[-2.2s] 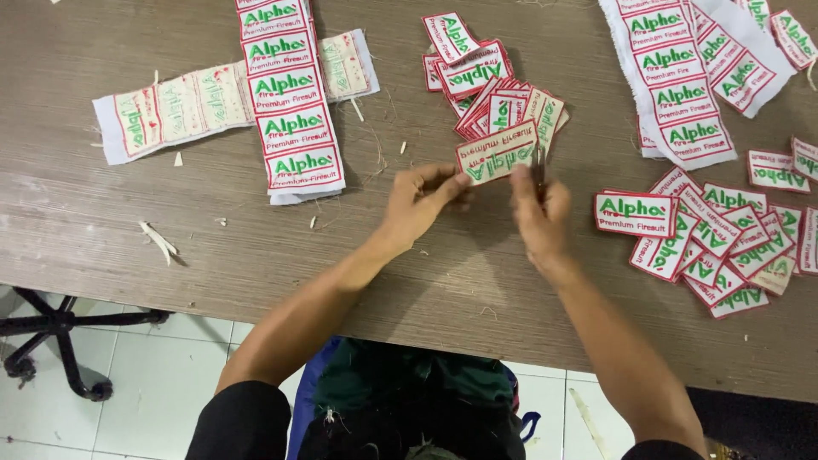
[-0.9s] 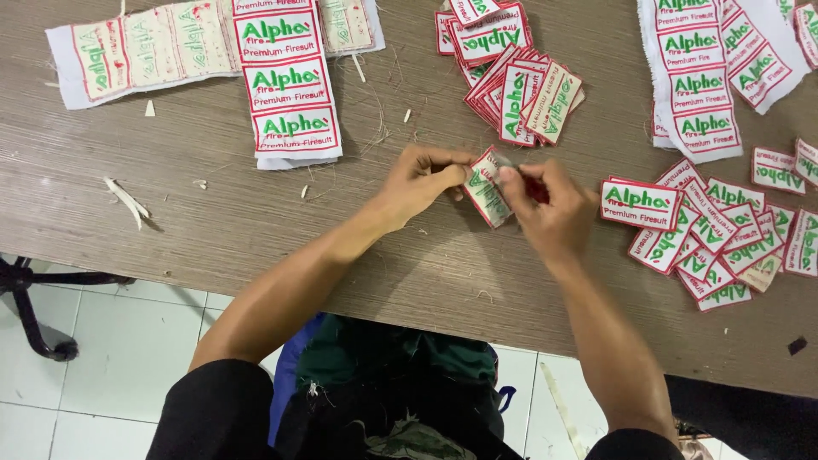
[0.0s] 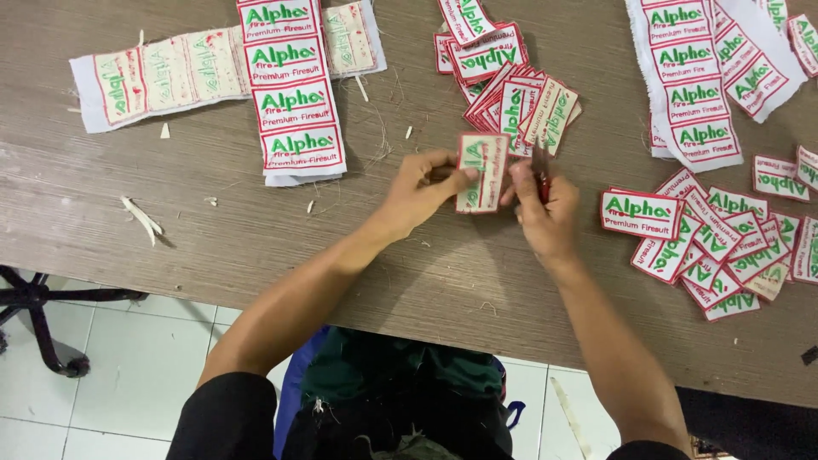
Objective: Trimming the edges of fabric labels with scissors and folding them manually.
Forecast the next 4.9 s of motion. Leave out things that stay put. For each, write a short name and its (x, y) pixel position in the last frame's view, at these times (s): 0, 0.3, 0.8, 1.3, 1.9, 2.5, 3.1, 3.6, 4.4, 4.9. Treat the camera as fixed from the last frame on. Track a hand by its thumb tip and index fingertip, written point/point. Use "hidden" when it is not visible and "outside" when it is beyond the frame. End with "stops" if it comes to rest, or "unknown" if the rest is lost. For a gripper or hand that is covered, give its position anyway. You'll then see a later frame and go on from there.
red-bordered Alpha fabric label: (482, 172) (481, 164) (484, 172) (482, 161) (475, 151) (470, 148) (468, 165) (447, 151) stops
red-handled thread snips: (542, 176) (531, 178) (516, 180) (495, 205) (540, 190) (525, 194) (528, 192) (515, 189) (527, 183) (531, 187)
left hand: (479, 173)/(476, 169) (474, 162)/(476, 161) (470, 164)/(478, 165) (476, 171)/(482, 163) (469, 168)/(476, 158) (469, 170)/(474, 150) (481, 196)/(479, 169) (476, 171)/(465, 150) stops
right hand: (520, 167)/(511, 178) (518, 182)/(536, 167) (504, 181)/(523, 171) (497, 194)/(492, 181) (537, 187)/(547, 187) (509, 199)/(537, 196) (497, 186)/(510, 186) (503, 188)/(521, 181) (510, 181)/(535, 175) (513, 183)/(540, 179)

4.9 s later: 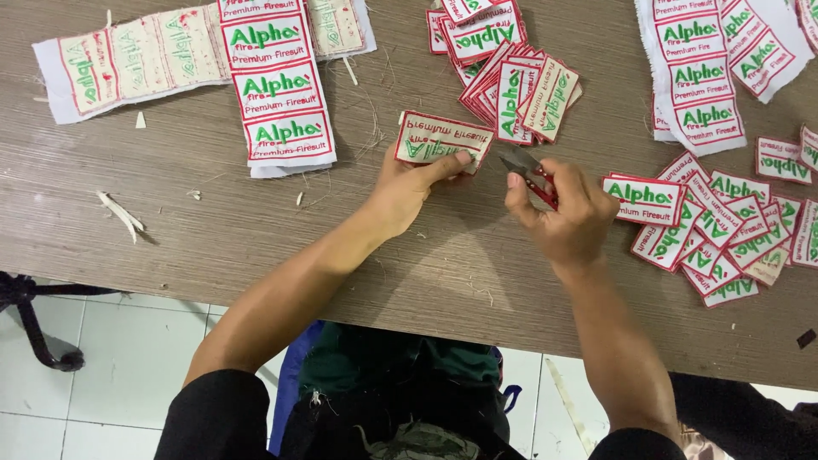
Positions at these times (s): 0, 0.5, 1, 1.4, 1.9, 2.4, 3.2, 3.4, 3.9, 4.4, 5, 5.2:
red-bordered Alpha fabric label: (444, 143) (446, 140) (450, 142) (453, 140) (459, 143) (471, 157) (487, 161) (479, 173) (487, 193) (477, 195) (478, 197) (465, 211)
red-handled thread snips: (532, 176) (519, 176) (535, 175) (518, 186) (514, 186) (531, 179) (475, 240) (523, 207) (525, 180) (522, 176) (545, 181) (514, 194)
left hand: (476, 160)/(465, 133) (476, 162)/(467, 133) (474, 163)/(469, 143) (474, 161)/(470, 152) (477, 164)/(473, 157) (485, 184)/(478, 167) (464, 154)/(462, 140) (467, 162)/(470, 142) (478, 178)/(486, 155) (476, 178)/(486, 164) (479, 175)/(486, 166) (484, 174)/(486, 166)
right hand: (513, 173)/(541, 168) (504, 176)/(528, 172) (520, 172)/(533, 175) (506, 181)/(523, 185) (500, 186)/(519, 187) (505, 174)/(513, 176) (474, 220)/(479, 215) (500, 223)/(519, 184) (512, 178)/(531, 184) (526, 173)/(522, 188) (521, 179)/(519, 175) (490, 191)/(496, 196)

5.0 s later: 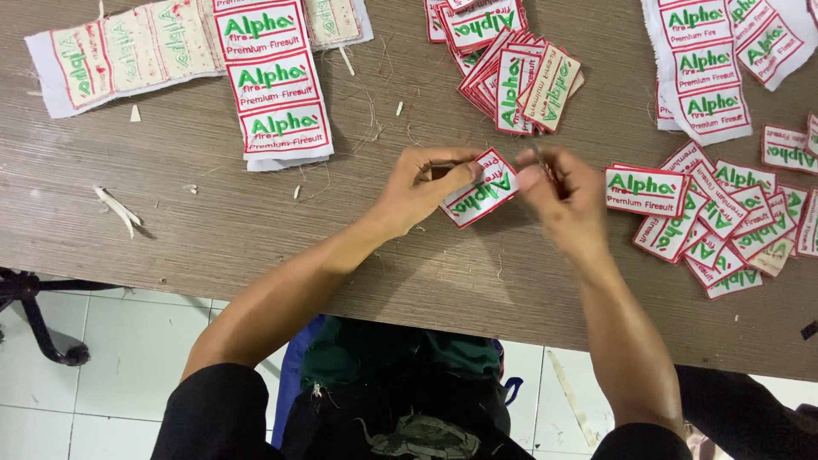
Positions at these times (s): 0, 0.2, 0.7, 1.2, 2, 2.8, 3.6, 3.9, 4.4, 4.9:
red-bordered Alpha fabric label: (478, 188) (465, 202) (478, 198) (474, 195) (510, 136) (483, 157) (490, 132) (504, 141) (510, 174) (498, 186)
red-handled thread snips: (547, 170) (515, 184) (548, 150) (527, 163) (583, 141) (542, 178) (503, 153) (497, 160) (523, 164) (531, 150)
left hand: (479, 165)/(486, 156) (484, 164)/(486, 155) (489, 182)/(487, 174) (485, 173)/(482, 164) (414, 100)/(427, 100) (454, 127)/(458, 114) (450, 131)/(460, 138) (452, 137)/(461, 141) (458, 142)/(466, 152) (480, 169)/(486, 159)
right hand: (522, 168)/(520, 165) (491, 181)/(497, 186) (553, 148)/(528, 156) (525, 164)/(526, 190) (557, 136)/(552, 149) (510, 166)/(516, 160) (489, 169)/(509, 159) (483, 169)/(510, 161) (471, 180)/(528, 148) (492, 163)/(501, 164)

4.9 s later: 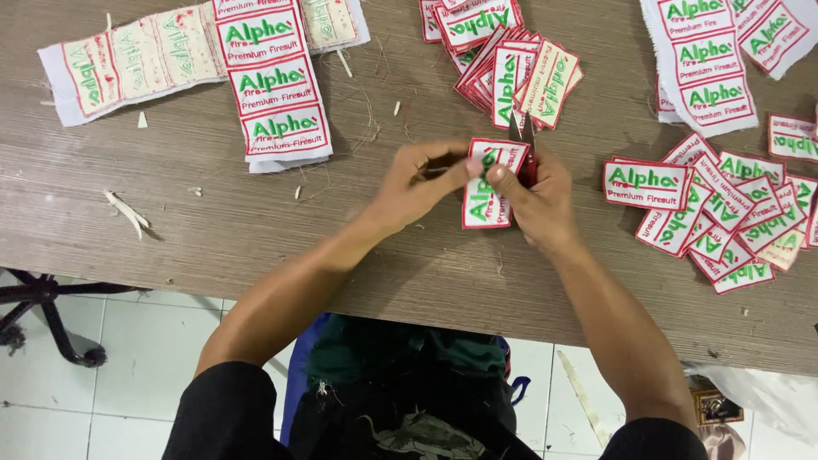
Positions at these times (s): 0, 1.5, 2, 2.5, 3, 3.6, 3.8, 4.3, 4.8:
red-bordered Alpha fabric label: (493, 184) (472, 188) (468, 194) (477, 182) (481, 180) (478, 169) (470, 172) (467, 204) (467, 205)
red-handled thread snips: (525, 147) (512, 168) (522, 165) (518, 159) (503, 163) (533, 167) (526, 172) (500, 179) (497, 178)
left hand: (474, 167)/(480, 157) (473, 159)/(479, 153) (468, 153)/(474, 145) (452, 138)/(458, 140) (467, 154)/(472, 147) (421, 119)/(389, 65) (462, 151)/(462, 137) (478, 172)/(485, 168) (478, 175)/(485, 175)
right hand: (487, 161)/(497, 162) (495, 169)/(500, 186) (494, 162)/(494, 182) (500, 170)/(524, 148) (486, 173)/(520, 161) (504, 161)/(511, 176) (505, 160)/(506, 173) (504, 174)/(504, 192) (498, 175)/(498, 194)

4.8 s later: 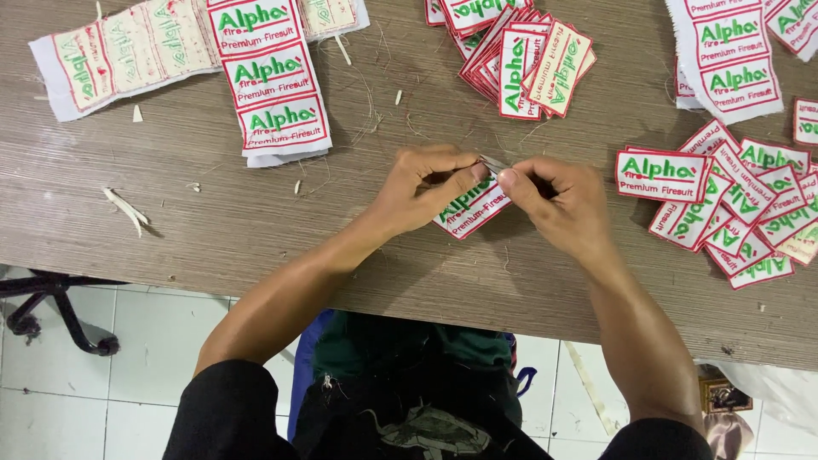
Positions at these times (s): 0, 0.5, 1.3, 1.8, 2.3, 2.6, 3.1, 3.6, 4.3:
red-bordered Alpha fabric label: (472, 202) (504, 155) (494, 172) (494, 175) (502, 195) (501, 195) (503, 196) (502, 206) (482, 159)
red-handled thread snips: (504, 171) (573, 134) (532, 157) (539, 159) (520, 169) (516, 168) (520, 167) (526, 177) (548, 141)
left hand: (483, 170)/(491, 170) (473, 166)/(479, 143) (475, 169)/(482, 157) (476, 171)/(482, 157) (486, 184)/(493, 179) (480, 183)/(488, 177) (480, 184)/(488, 175) (489, 197)/(499, 190) (482, 160)/(481, 141)
right hand: (505, 168)/(504, 188) (550, 132)/(543, 144) (531, 153)/(534, 165) (534, 153)/(539, 165) (516, 160)/(520, 175) (518, 165)/(520, 176) (519, 161)/(522, 176) (509, 166)/(510, 178) (534, 138)/(524, 155)

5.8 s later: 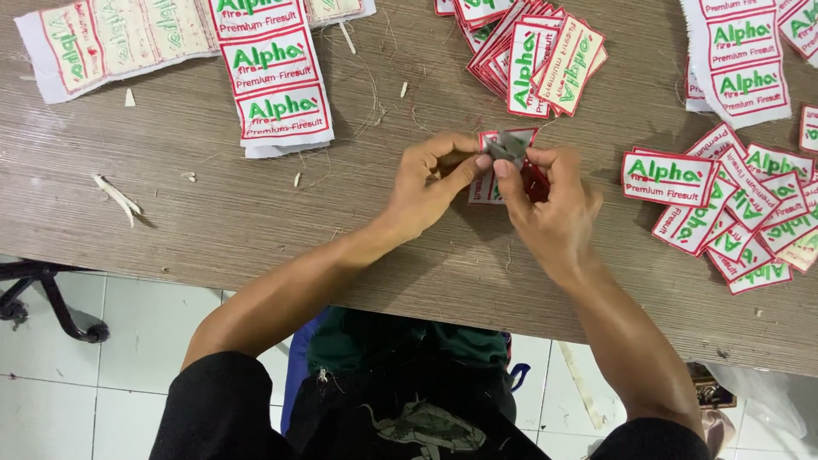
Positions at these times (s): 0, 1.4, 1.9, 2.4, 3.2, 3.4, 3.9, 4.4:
red-bordered Alpha fabric label: (496, 169) (502, 159) (495, 173) (498, 177) (484, 180) stops
red-handled thread snips: (519, 162) (520, 159) (519, 166) (531, 165) (543, 163) stops
left hand: (488, 156)/(491, 148) (486, 150)/(488, 133) (479, 143)/(483, 135) (483, 147)/(486, 137) (469, 122)/(481, 119) (423, 104)/(456, 87) (489, 152)/(493, 133) (485, 150)/(489, 131)
right hand: (509, 160)/(533, 158) (506, 161)/(533, 153) (504, 165)/(529, 162) (513, 158)/(540, 155) (519, 159)/(526, 162) (512, 163)/(519, 172) (524, 154)/(551, 152) (524, 157)/(549, 154)

